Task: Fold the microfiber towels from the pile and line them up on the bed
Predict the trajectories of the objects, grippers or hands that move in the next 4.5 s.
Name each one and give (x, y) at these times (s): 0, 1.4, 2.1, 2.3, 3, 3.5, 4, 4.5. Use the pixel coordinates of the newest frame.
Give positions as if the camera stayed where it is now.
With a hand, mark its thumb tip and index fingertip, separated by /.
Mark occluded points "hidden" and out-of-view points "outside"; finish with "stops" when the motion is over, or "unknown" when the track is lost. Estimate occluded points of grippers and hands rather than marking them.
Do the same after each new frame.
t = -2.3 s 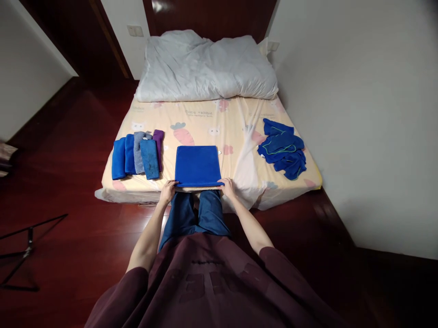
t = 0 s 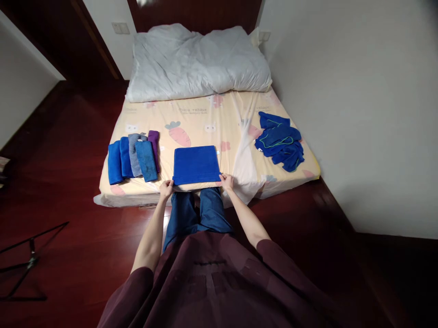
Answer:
left hand: (173, 180)/(174, 184) (180, 185)/(186, 178) (173, 188)/(177, 181) (174, 186)/(177, 182) (174, 179)/(174, 185) (174, 180)/(173, 181) (180, 185)/(183, 176) (176, 183)/(183, 175)
right hand: (220, 175)/(219, 177) (213, 180)/(207, 177) (224, 183)/(218, 178) (224, 183)/(218, 177) (221, 174)/(223, 180) (222, 174)/(222, 173) (219, 181)/(214, 174) (220, 177)/(214, 172)

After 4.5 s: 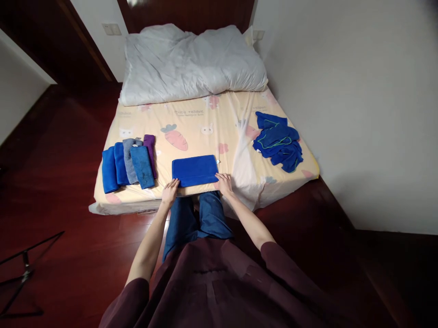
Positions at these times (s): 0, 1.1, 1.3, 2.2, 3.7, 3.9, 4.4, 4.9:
royal blue microfiber towel: (195, 171) (196, 177) (196, 178) (196, 178) (195, 181) stops
left hand: (174, 188)/(181, 181) (174, 185)/(173, 184) (173, 185)/(171, 184) (180, 188)/(181, 186) (173, 184)/(172, 182) (173, 184)/(172, 182) (185, 187)/(184, 177) (187, 193)/(182, 179)
right hand: (219, 181)/(213, 176) (219, 177)/(221, 178) (219, 177)/(221, 178) (215, 182)/(212, 178) (218, 178)/(218, 180) (218, 177)/(218, 175) (209, 178)/(207, 171) (208, 183)/(208, 175)

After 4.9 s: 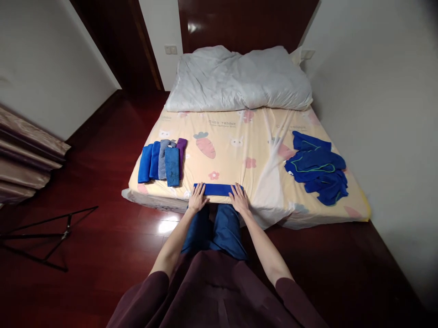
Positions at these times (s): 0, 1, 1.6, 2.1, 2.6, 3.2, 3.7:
royal blue microfiber towel: (218, 190) (218, 190) (216, 182) (193, 176) (148, 175) (155, 174) (159, 165)
left hand: (208, 198)/(205, 184) (198, 186)/(196, 192) (200, 176)/(198, 175) (181, 168)/(181, 164) (129, 166)/(131, 159) (139, 165)/(142, 157) (143, 155)/(139, 141)
right hand: (230, 193)/(231, 185) (239, 194)/(235, 186) (235, 195)/(233, 189) (200, 195)/(199, 191) (158, 192)/(159, 183) (160, 189)/(162, 185) (174, 188)/(180, 177)

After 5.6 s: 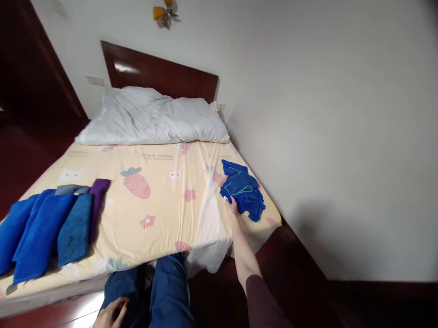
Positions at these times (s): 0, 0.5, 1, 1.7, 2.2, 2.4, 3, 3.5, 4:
blue towel with green trim: (241, 185) (239, 186) (202, 206) (162, 243) (144, 264) (143, 273) (100, 277) outside (41, 312)

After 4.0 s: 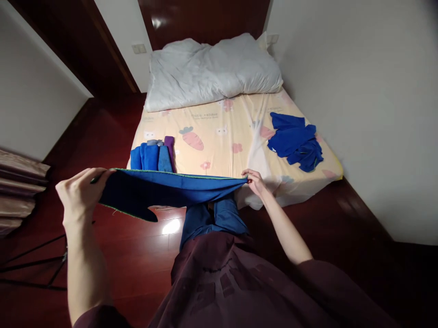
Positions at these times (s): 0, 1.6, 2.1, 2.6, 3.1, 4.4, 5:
blue towel with green trim: (171, 189) (232, 147) (234, 169) (230, 163) (223, 125) (221, 158) (220, 160)
left hand: (110, 170)/(106, 171) (158, 131)/(162, 131) (160, 158)/(159, 161) (169, 130)/(166, 132) (160, 122)/(164, 120) (179, 186)/(180, 188) (190, 172)/(190, 168)
right hand: (244, 176)/(242, 176) (316, 131)/(317, 131) (329, 157)/(330, 155) (293, 125)/(297, 123) (296, 124)/(295, 121) (272, 177)/(269, 176) (257, 165)/(255, 160)

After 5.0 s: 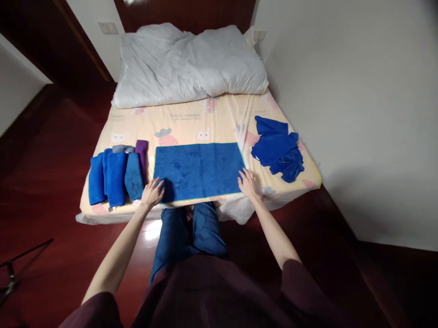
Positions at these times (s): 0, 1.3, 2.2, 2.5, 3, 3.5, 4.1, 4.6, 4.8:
left hand: (164, 188)/(164, 181) (174, 182)/(172, 173) (165, 211)/(155, 202) (181, 230)/(173, 221) (197, 239)/(197, 234) (201, 225)/(203, 221) (206, 201)/(207, 200) (205, 199)/(205, 196) (205, 198)/(207, 193)
right hand: (239, 179)/(238, 172) (225, 155)/(228, 147) (239, 183)/(243, 175) (208, 227)/(205, 216) (204, 233)/(201, 223) stops

